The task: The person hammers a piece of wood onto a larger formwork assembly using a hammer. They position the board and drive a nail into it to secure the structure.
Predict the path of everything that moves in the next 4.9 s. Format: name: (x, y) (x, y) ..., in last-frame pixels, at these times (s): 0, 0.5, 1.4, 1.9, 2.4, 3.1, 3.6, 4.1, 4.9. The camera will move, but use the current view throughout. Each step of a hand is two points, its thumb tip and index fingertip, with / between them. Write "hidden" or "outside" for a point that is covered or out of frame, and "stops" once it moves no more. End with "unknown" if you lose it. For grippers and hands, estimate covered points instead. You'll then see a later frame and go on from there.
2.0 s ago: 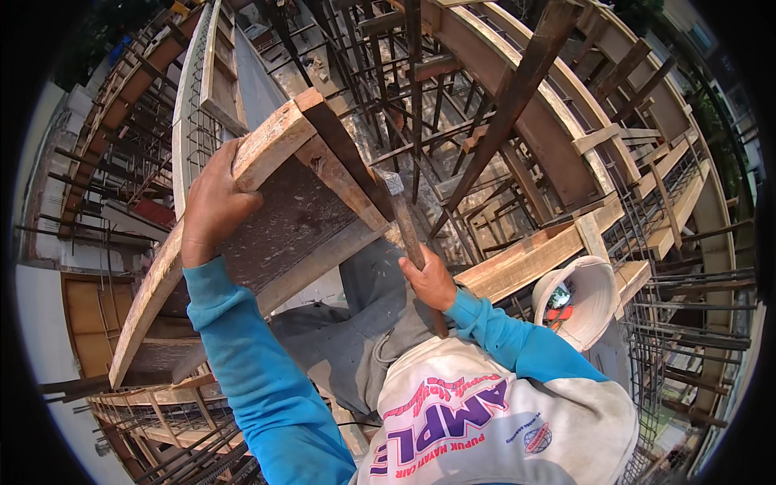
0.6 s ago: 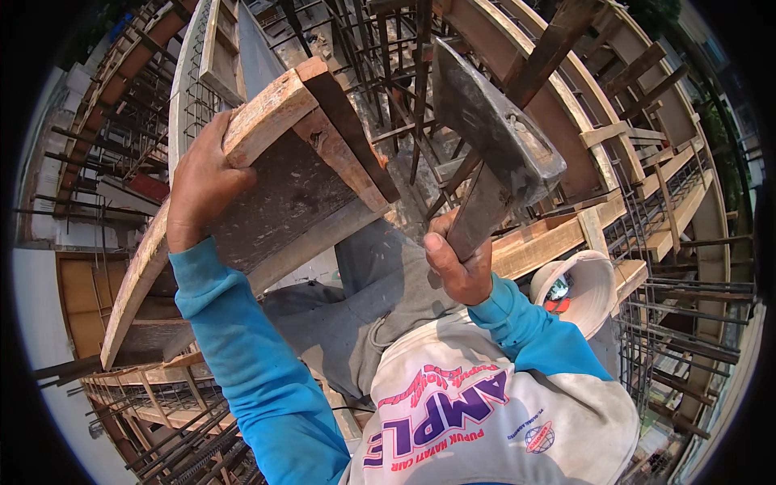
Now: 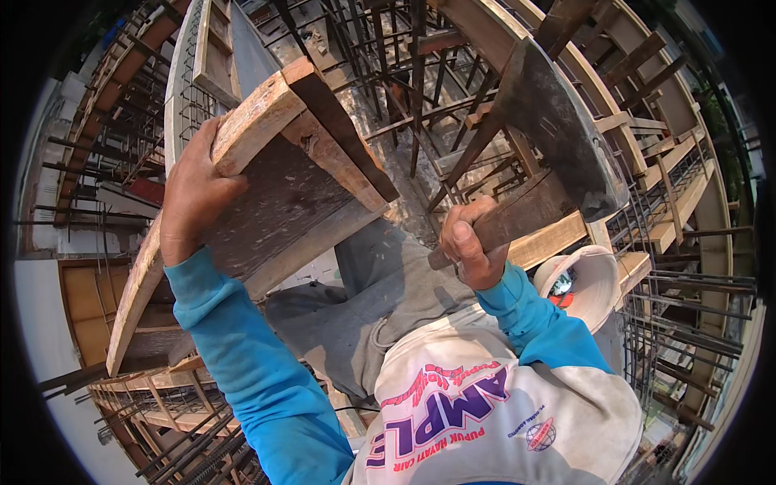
wooden-handled hatchet hammer: (540, 200) (533, 228) (422, 178) (431, 169) (422, 183) (527, 258) (563, 206) (516, 208) (400, 199)
right hand: (454, 227)/(454, 232) (433, 237)/(434, 235) (408, 241)/(411, 237) (413, 236)/(418, 240) (407, 243)/(414, 247) (416, 249)/(421, 244) (461, 229)/(463, 230) (418, 237)/(424, 232) (405, 249)/(404, 242)

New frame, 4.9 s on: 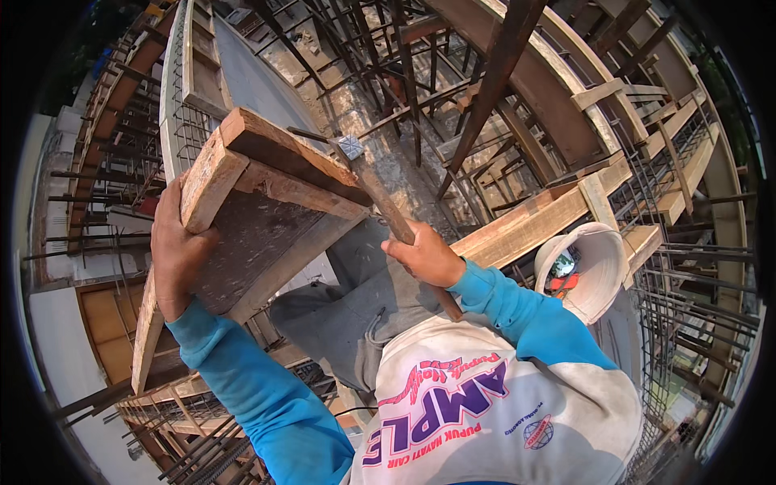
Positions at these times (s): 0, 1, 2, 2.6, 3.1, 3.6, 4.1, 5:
wooden-handled hatchet hammer: (380, 196) (374, 192) (379, 199) (367, 201) (414, 200) (396, 205) (370, 195) (413, 191)
right hand: (387, 246)/(388, 239) (374, 239)/(384, 243) (378, 240)/(386, 244) (373, 243)/(375, 232) (405, 239)/(407, 242) (390, 241)/(395, 248) (374, 239)/(380, 238) (378, 241)/(382, 240)

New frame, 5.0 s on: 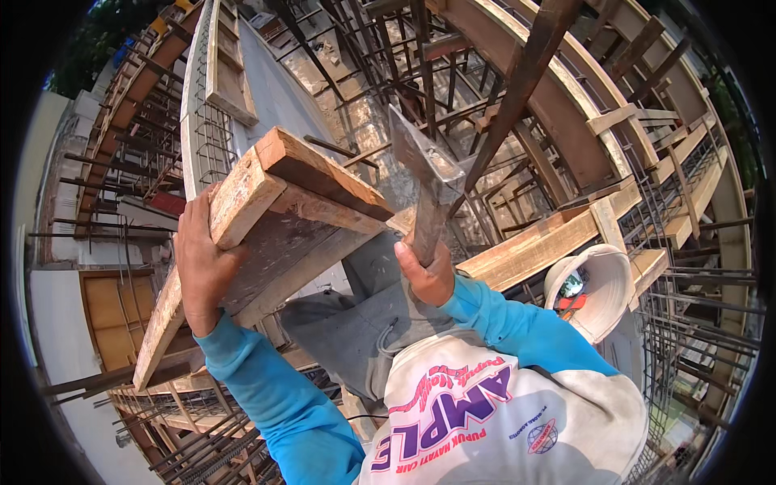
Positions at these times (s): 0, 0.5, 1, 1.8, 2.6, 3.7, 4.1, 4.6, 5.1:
wooden-handled hatchet hammer: (432, 206) (387, 214) (397, 210) (429, 181) (390, 222) (431, 209) (395, 224) (381, 223) (384, 215)
right hand: (396, 252)/(400, 252) (397, 248)/(403, 249) (395, 242)/(400, 250) (412, 244)/(416, 250) (390, 259)/(396, 266) (422, 252)/(423, 254) (392, 267)/(397, 271) (383, 265)/(393, 270) (385, 269)/(389, 275)

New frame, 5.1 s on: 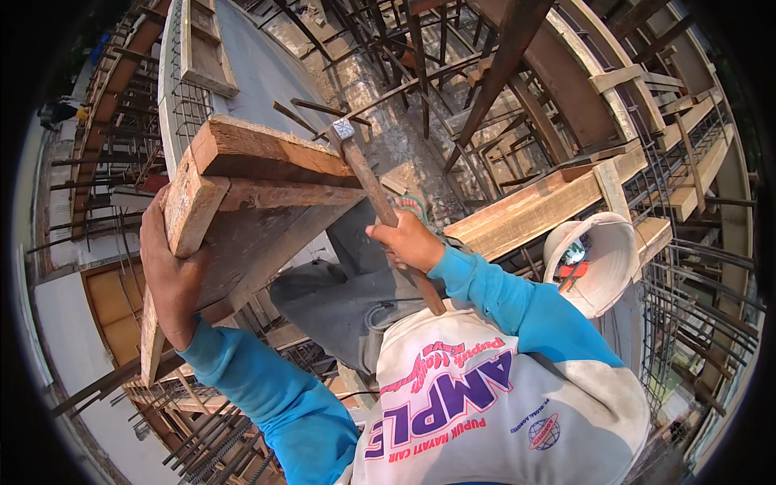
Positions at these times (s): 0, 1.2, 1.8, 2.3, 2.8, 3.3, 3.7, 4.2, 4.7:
wooden-handled hatchet hammer: (367, 179) (405, 122) (409, 169) (373, 186) (408, 170) (398, 178) (398, 173) (378, 145) (335, 139)
left hand: (198, 248)/(172, 186) (200, 250)/(172, 188) (192, 247)/(173, 184) (193, 247)/(172, 188) (194, 252)/(173, 195) (191, 250)/(172, 192) (195, 250)/(173, 194) (197, 249)/(171, 194) (191, 233)/(163, 188)
right hand: (371, 239)/(376, 244) (385, 210)/(397, 210) (380, 220)/(391, 226) (374, 225)/(372, 212) (381, 214)/(379, 201) (378, 231)/(379, 222) (373, 228)/(376, 217) (385, 192)/(393, 178) (337, 191)/(343, 142)

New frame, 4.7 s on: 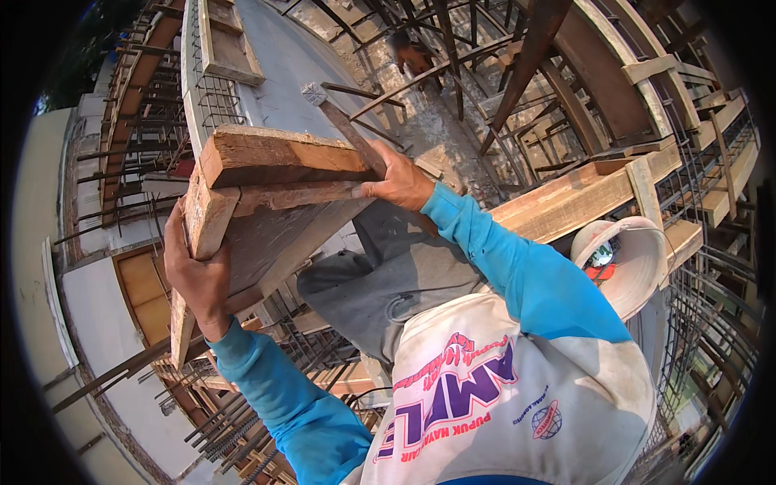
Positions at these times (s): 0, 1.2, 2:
wooden formwork panel: (264, 234) (285, 218) (280, 219)
wooden-handled hatchet hammer: (353, 137) (444, 178) (447, 143)
left hand: (213, 236)/(183, 197) (267, 213)/(210, 169) (261, 196)/(208, 160)
right hand: (356, 190)/(363, 139) (441, 220)/(440, 200) (432, 207)/(429, 193)

